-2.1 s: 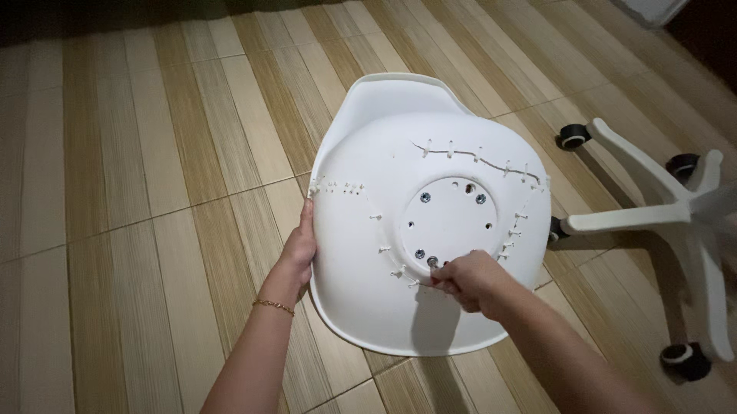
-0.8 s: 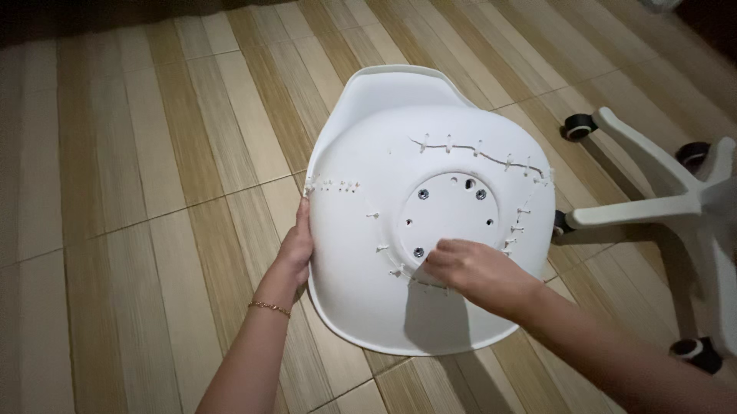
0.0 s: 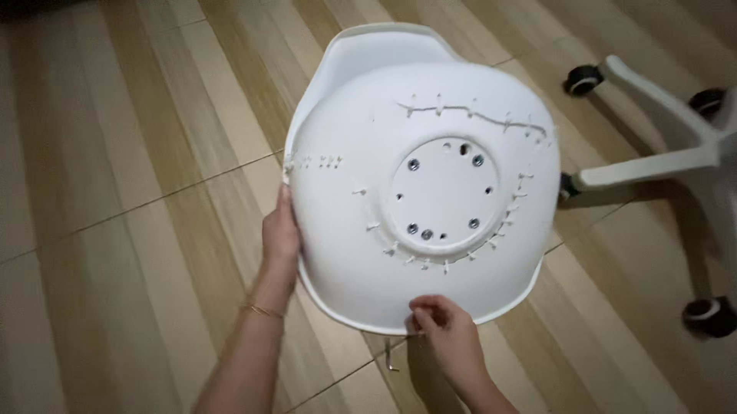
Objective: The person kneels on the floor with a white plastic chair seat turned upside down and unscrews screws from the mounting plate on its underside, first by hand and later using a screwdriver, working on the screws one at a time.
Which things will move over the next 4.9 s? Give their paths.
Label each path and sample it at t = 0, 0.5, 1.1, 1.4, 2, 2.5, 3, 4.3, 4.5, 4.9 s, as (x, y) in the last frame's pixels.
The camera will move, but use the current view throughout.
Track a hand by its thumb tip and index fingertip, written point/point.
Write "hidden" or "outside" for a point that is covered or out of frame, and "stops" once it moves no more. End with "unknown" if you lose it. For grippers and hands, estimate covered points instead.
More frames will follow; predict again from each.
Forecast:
metal hex key: (389, 355) (398, 331) (410, 299) (417, 262) (431, 240) (431, 239) hidden (411, 243) (422, 245) (442, 249)
left hand: (287, 191)/(302, 205) (383, 363)/(375, 356) (408, 300)/(406, 300) (409, 253)/(412, 254) (308, 207)/(281, 198) (308, 201)/(294, 196) (307, 202)/(295, 192) (410, 252)/(399, 251) (419, 256)/(411, 265) (435, 238)/(456, 259)
right hand: (419, 313)/(414, 311) (392, 367)/(386, 351) (418, 305)/(421, 299) (422, 275)/(423, 260) (446, 248)/(440, 237) (438, 247)/(436, 241) (449, 242)/(437, 233) (426, 254)/(422, 239) (452, 248)/(454, 232) (546, 223)/(546, 230)

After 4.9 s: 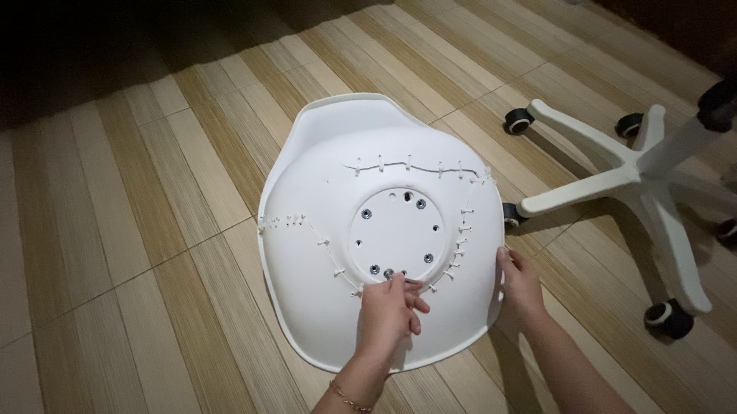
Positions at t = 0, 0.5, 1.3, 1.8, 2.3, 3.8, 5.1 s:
white plastic chair seat: (380, 232) (370, 243) (369, 257) (370, 255) (374, 251) (370, 245) (390, 255)
metal hex key: (409, 282) (386, 283) (338, 289) (349, 309) (368, 316) (365, 317) (412, 311)
metal screw: (389, 273) (369, 285) (353, 302) (350, 303) (355, 295) (355, 295) (400, 304)
left hand: (400, 273)/(422, 289) (380, 291)/(373, 313) (350, 298)/(340, 308) (353, 308)/(344, 319) (363, 308)/(352, 313) (366, 338)/(371, 331) (262, 265)/(303, 262)
right hand: (501, 247)/(507, 254) (483, 267)/(483, 283) (479, 293)/(470, 293) (478, 290)/(466, 290) (480, 282)/(469, 285) (375, 310)/(355, 320) (416, 317)/(422, 326)

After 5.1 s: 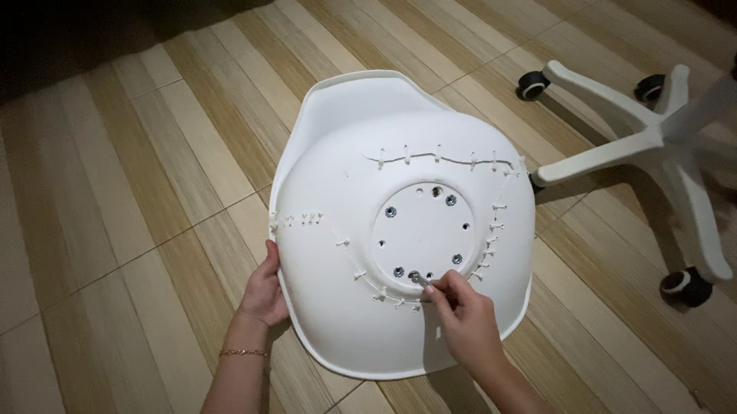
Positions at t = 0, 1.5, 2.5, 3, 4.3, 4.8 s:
white plastic chair seat: (400, 228) (417, 228) stops
metal hex key: (425, 283) (449, 282) (448, 283) (446, 280) stops
metal screw: (415, 276) (442, 277) stops
left hand: (269, 239)/(311, 237) (294, 249)/(329, 243) (295, 247)/(328, 238) (294, 247)/(325, 239) (294, 245)/(327, 238) (294, 237)/(331, 229)
right hand: (429, 289)/(435, 298) (451, 283)/(464, 271) (453, 284)/(456, 286) (450, 284)/(449, 297) (454, 288)/(450, 298) (450, 285)/(453, 290)

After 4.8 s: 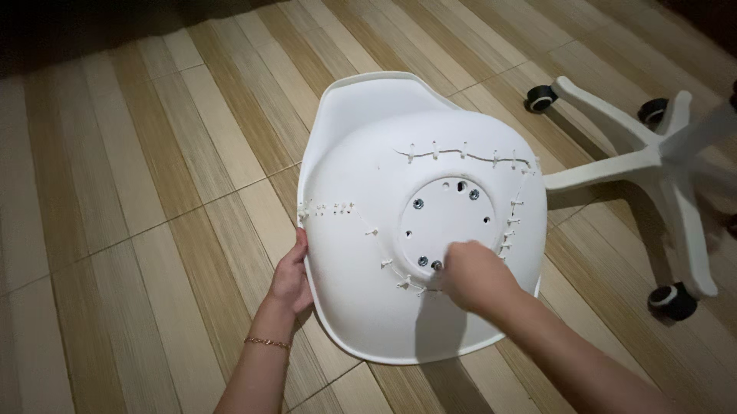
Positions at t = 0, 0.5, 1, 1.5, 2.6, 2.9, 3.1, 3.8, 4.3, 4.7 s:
metal hex key: (440, 271) (442, 274) (445, 277) (441, 271) (448, 278) (450, 276) (452, 273) (449, 278) (447, 270) (455, 270)
right hand: (447, 281)/(449, 286) (447, 283)/(447, 275) (436, 295)/(450, 264) (457, 284)/(450, 274) (454, 274)/(443, 303) (459, 279)/(467, 291) (473, 292)/(469, 280) (452, 278)/(446, 290) (465, 285)/(463, 280) (470, 265)/(454, 283)

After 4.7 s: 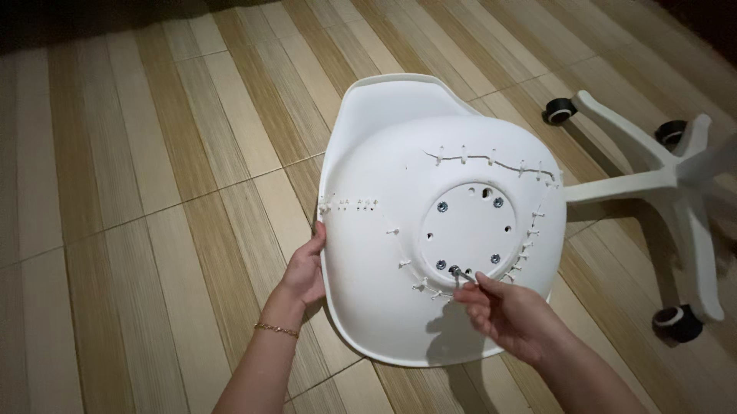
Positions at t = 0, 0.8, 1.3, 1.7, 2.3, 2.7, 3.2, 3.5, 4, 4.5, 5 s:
metal screw: (455, 270) (454, 271) (454, 268) (454, 269) (454, 269) (462, 272) (463, 274) (461, 275) (466, 278) stops
right hand: (481, 271)/(463, 289) (469, 286)/(470, 290) (480, 257)/(462, 285) (462, 281)/(460, 296) (483, 290)/(480, 288) (481, 277)/(487, 293) (480, 277)/(473, 300) (475, 282)/(468, 295) (473, 285)/(466, 299) (486, 300)/(486, 301) (484, 275)/(463, 287)

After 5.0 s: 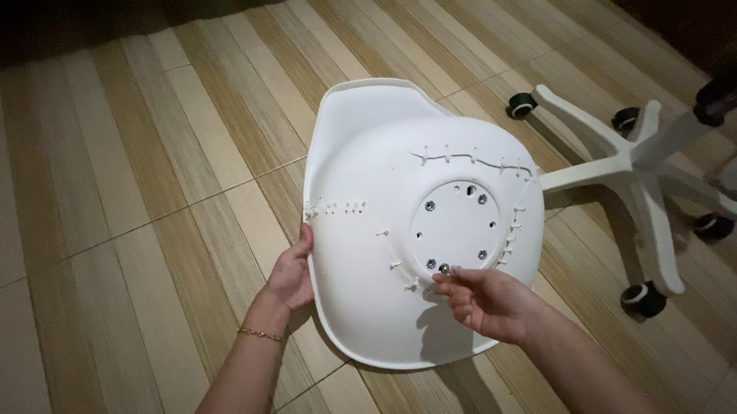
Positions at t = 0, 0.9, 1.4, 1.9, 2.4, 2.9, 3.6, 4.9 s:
right hand: (459, 266)/(440, 279) (458, 267)/(457, 293) (455, 281)/(452, 289) (460, 260)/(445, 297) (462, 283)/(458, 282) (459, 263)/(440, 292) (449, 274)/(446, 283) (467, 284)/(462, 278)

